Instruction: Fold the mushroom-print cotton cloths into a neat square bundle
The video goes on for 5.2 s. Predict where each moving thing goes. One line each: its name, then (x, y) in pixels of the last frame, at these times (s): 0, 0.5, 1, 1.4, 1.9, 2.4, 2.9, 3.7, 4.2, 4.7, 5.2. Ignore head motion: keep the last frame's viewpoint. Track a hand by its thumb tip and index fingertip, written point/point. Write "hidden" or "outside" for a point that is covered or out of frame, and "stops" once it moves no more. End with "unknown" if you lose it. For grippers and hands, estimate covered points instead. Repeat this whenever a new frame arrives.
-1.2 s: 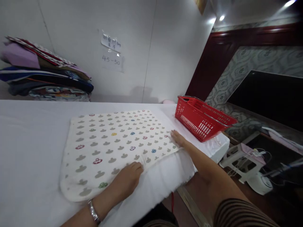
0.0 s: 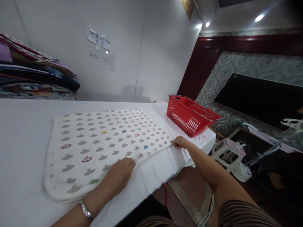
left hand: (128, 170)/(135, 170) (125, 171)/(135, 168) (126, 172)/(136, 170) (126, 174)/(135, 171) (137, 163)/(138, 164) (139, 155)/(138, 147) (144, 156)/(144, 148) (151, 158)/(150, 155) (149, 154)/(148, 158) (146, 156)/(147, 158) (146, 154)/(146, 158)
right hand: (170, 142)/(175, 145) (173, 138)/(173, 141) (175, 143)/(176, 142) (163, 147)/(160, 141) (159, 147)/(155, 143) (149, 147)/(147, 138) (156, 136)/(155, 131) (164, 147)/(161, 145) (162, 148)/(159, 149) stops

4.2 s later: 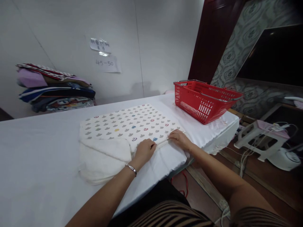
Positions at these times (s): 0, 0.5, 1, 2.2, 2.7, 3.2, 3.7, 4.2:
left hand: (155, 144)/(155, 148) (153, 146)/(155, 148) (153, 145)/(154, 148) (154, 148)/(155, 151) (154, 147)/(155, 150) (152, 151)/(155, 151) (152, 153)/(157, 152) (148, 162)/(145, 162)
right hand: (169, 138)/(166, 139) (169, 140)/(166, 140) (170, 139)/(166, 139) (185, 129)/(184, 132) (181, 131)/(185, 134) (184, 131)/(185, 133) (184, 132)/(183, 131) (161, 144)/(157, 138)

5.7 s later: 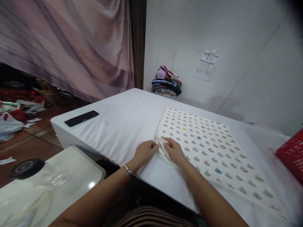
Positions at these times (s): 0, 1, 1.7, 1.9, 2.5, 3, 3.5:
white mushroom-print cotton cloth: (195, 140) (195, 140) (194, 139) (194, 139) (194, 137) (194, 134) (192, 134)
left hand: (158, 144)/(156, 146) (158, 145)/(158, 142) (157, 142)/(155, 141) (158, 144)/(155, 142) (153, 146)/(153, 139) (153, 144)/(152, 136) (163, 146)/(164, 137)
right hand: (164, 144)/(163, 141) (163, 148)/(159, 143) (157, 150)/(155, 151) (158, 148)/(157, 153) (183, 157)/(178, 157) (202, 155)/(197, 154) (185, 150)/(182, 140)

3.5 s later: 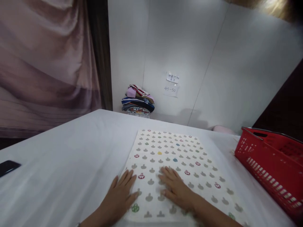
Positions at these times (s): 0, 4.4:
left hand: (136, 191)/(138, 174) (143, 191)/(146, 175)
right hand: (163, 189)/(158, 173) (199, 154)/(202, 150)

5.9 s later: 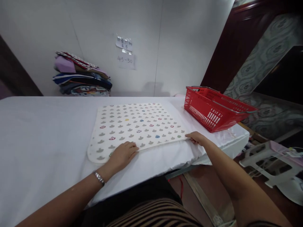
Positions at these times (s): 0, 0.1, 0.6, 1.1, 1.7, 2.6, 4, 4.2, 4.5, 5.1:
left hand: (138, 152)/(139, 151) (138, 151)/(139, 152) (146, 147)/(146, 151) (144, 147)/(147, 147) (144, 148)/(147, 150) (144, 146)/(145, 149) (145, 146)/(144, 152) (144, 147)/(145, 151) (144, 147)/(146, 149) (145, 147)/(146, 149)
right hand: (185, 135)/(190, 138) (185, 136)/(190, 139) (168, 144)/(166, 142) (166, 140)/(163, 141) (166, 142)/(162, 143) (165, 142)/(163, 144) (167, 143)/(165, 147) (167, 143)/(164, 146) (164, 144)/(164, 146) (163, 144)/(162, 144)

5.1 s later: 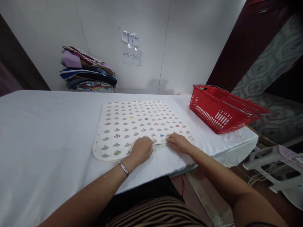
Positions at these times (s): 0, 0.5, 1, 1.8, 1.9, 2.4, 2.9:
right hand: (168, 143)/(167, 144) (167, 142)/(166, 143) (171, 143)/(168, 145) (172, 144)/(167, 142) (177, 141)/(172, 138) (192, 135)/(194, 140) (191, 137)/(194, 141)

